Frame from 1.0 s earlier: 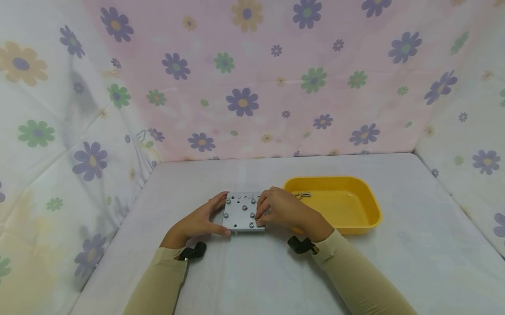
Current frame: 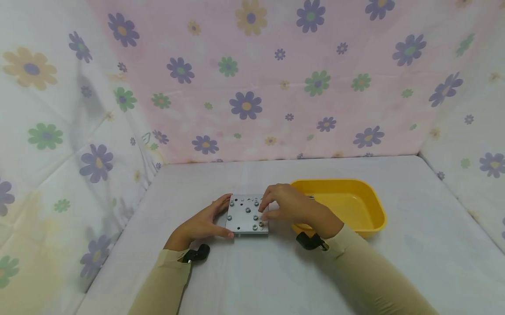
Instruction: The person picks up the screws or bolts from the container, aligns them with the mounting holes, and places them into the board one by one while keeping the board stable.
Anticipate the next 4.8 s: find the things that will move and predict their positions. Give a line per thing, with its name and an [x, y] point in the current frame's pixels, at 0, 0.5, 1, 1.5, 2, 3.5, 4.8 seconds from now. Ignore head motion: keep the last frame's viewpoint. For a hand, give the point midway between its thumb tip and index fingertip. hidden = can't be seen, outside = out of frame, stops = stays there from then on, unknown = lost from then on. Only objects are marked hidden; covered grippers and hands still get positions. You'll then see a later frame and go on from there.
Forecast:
right hand: [256, 216] [267, 203] [283, 192] [297, 189] [302, 192] [293, 206] [291, 197]

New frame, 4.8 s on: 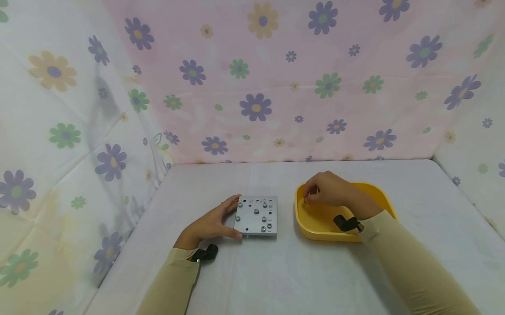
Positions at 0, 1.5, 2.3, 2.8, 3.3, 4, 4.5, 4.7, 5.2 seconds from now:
small silver screw: [305, 200] [287, 187] [258, 193] [248, 197] [250, 202] stops
right hand: [300, 199] [282, 185] [253, 191] [243, 196] [244, 198] [245, 203] stops

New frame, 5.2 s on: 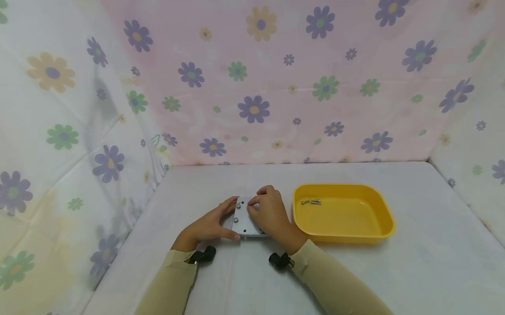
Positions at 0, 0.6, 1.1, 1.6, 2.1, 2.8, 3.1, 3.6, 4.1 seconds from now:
right hand: [243, 206] [243, 207] [243, 208] [250, 205] [256, 199] [275, 198] [283, 197] [293, 196] [301, 199]

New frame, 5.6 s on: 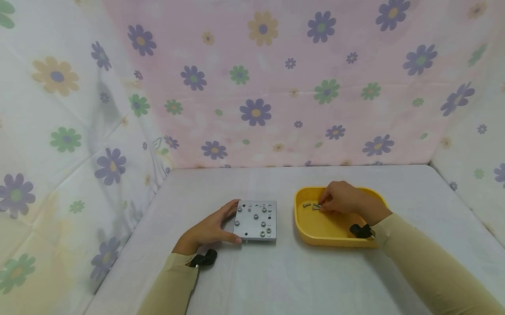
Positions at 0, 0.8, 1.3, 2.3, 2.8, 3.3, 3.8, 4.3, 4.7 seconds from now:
silver screw: [317, 206] [318, 207] [319, 202] [311, 189] [305, 193] [289, 203] [277, 212] [267, 220] [260, 225]
right hand: [313, 207] [316, 209] [313, 202] [306, 187] [299, 191] [283, 202] [271, 212] [261, 220] [254, 225]

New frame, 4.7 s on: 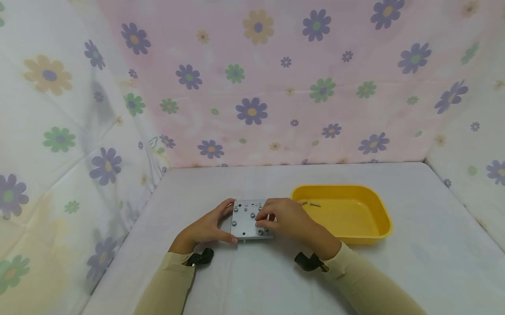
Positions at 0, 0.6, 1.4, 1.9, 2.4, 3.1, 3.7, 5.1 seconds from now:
silver screw: [256, 224] [248, 230] [240, 233] stops
right hand: [250, 224] [242, 229] [233, 232] [233, 234] [233, 234] [235, 234] [236, 235] [246, 230]

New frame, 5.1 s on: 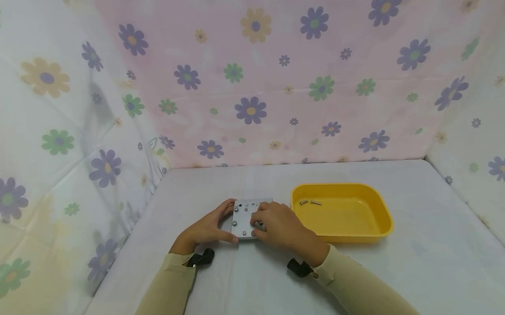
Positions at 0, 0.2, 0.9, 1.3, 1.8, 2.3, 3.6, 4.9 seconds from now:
right hand: [246, 230] [249, 231] [263, 219] [272, 214] [288, 205] [298, 201] [311, 202] [307, 205]

